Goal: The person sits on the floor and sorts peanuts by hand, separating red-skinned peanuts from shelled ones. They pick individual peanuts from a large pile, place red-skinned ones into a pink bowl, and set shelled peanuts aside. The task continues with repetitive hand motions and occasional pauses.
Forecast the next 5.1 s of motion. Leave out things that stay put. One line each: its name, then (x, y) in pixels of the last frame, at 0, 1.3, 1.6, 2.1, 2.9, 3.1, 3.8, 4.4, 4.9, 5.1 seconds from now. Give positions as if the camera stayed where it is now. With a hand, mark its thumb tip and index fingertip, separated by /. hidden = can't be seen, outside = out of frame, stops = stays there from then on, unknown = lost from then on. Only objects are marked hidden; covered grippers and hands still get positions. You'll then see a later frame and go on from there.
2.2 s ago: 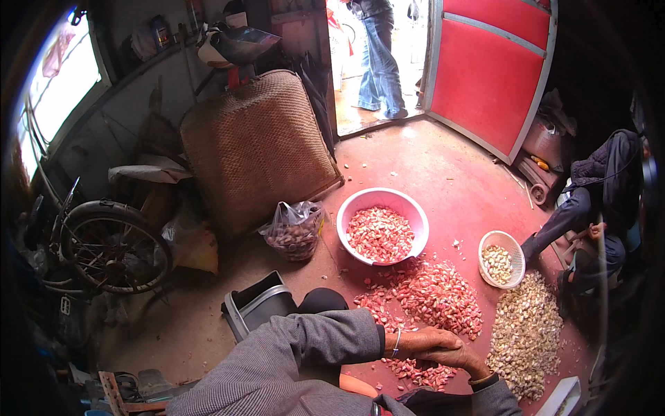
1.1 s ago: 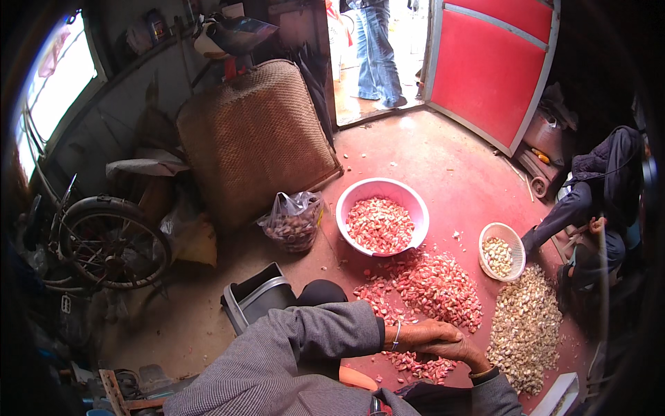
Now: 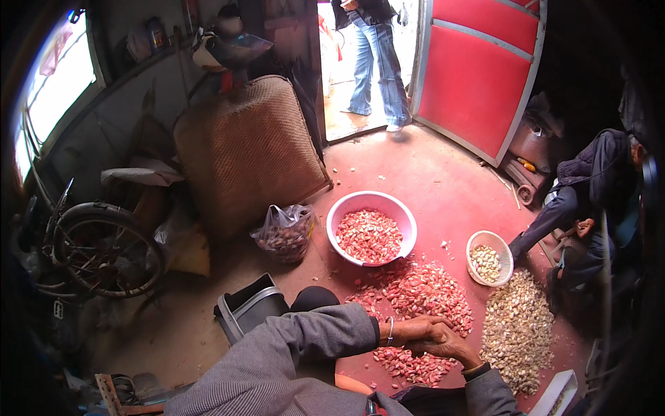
left hand: (438, 339)/(452, 327) outside outside unknown
right hand: (412, 348)/(414, 346) (424, 335)/(423, 329) (424, 336)/(424, 330) (427, 336)/(426, 330) (429, 338)/(430, 332) (428, 339)/(429, 334) (426, 337)/(425, 334) (422, 337)/(422, 333) (421, 338)/(422, 335) (427, 336)/(425, 331)

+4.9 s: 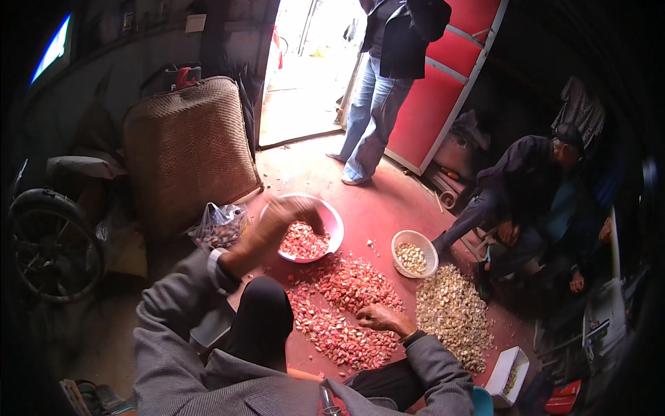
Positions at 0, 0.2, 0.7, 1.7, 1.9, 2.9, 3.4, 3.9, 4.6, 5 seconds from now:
left hand: (317, 221)/(318, 227) (375, 281)/(358, 294) (370, 310)/(368, 309) (373, 327)/(372, 321) (380, 333)/(382, 328) (372, 325)/(401, 305) (375, 329)/(388, 316) (383, 279)/(385, 277) (381, 315)/(382, 300) (367, 293)/(366, 281)
right hand: (359, 322)/(359, 320) (364, 320)/(362, 317) (382, 276)/(373, 276) (353, 289)/(343, 290) (349, 295)/(343, 297) (343, 311)/(340, 308) (340, 319)/(336, 313) (338, 314)/(331, 307) (318, 265)/(318, 269) (290, 255)/(285, 260)

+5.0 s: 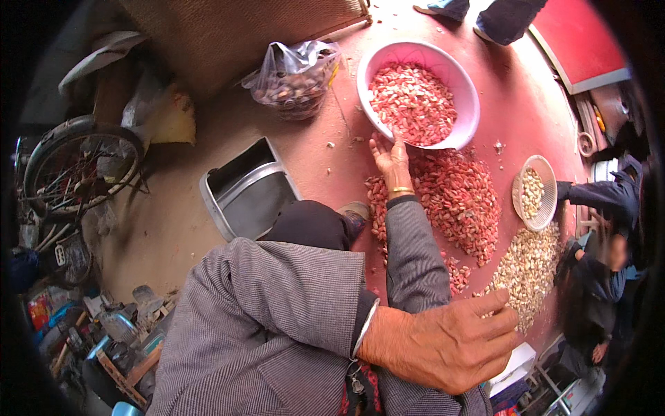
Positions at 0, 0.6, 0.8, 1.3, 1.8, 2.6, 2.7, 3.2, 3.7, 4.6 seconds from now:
pink plastic bowl of red-skinned peanuts: (418, 97) (410, 108) (403, 121) stops
left hand: (478, 373)/(491, 348) (474, 367)/(489, 346) (474, 361)/(486, 342) (452, 350)/(460, 339) (460, 307)/(464, 298) (500, 248)/(507, 243) (505, 235)/(512, 224) (493, 293)/(485, 286) (475, 279)/(483, 282) (349, 117)/(351, 130)
right hand: (395, 127)/(386, 129) (394, 156)/(389, 154) (393, 173)/(385, 171) (407, 190)/(403, 184) (489, 219)/(478, 206) (495, 271)/(493, 251) (481, 277)/(483, 259) (443, 287)/(445, 274) (443, 298)/(443, 283) (470, 313)/(474, 299)

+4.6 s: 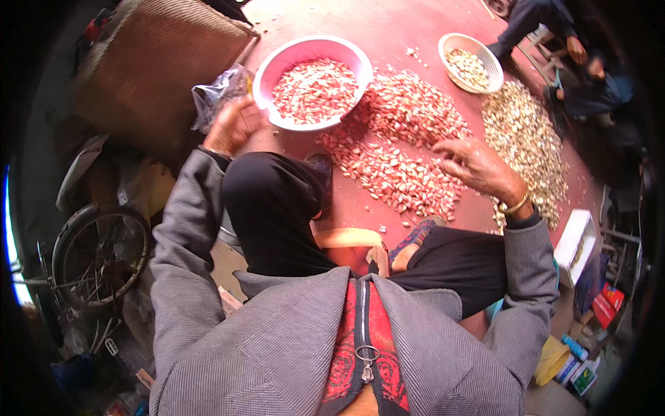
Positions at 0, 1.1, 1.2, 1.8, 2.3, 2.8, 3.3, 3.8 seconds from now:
pink plastic bowl of red-skinned peanuts: (313, 84) (291, 65) stops
left hand: (250, 94)/(261, 103) (292, 92)/(300, 91) (290, 89)/(300, 89) (346, 165)/(343, 172) (345, 187)/(346, 187) (348, 184)/(349, 184) (335, 191)/(334, 186) (336, 196)/(334, 192)
right hand: (443, 164)/(438, 152) (432, 180)/(428, 167) (430, 178)/(426, 167) (361, 139)/(358, 131) (339, 129)/(336, 118) (358, 158)/(350, 149) (373, 52)/(371, 50) (444, 78)/(445, 85)

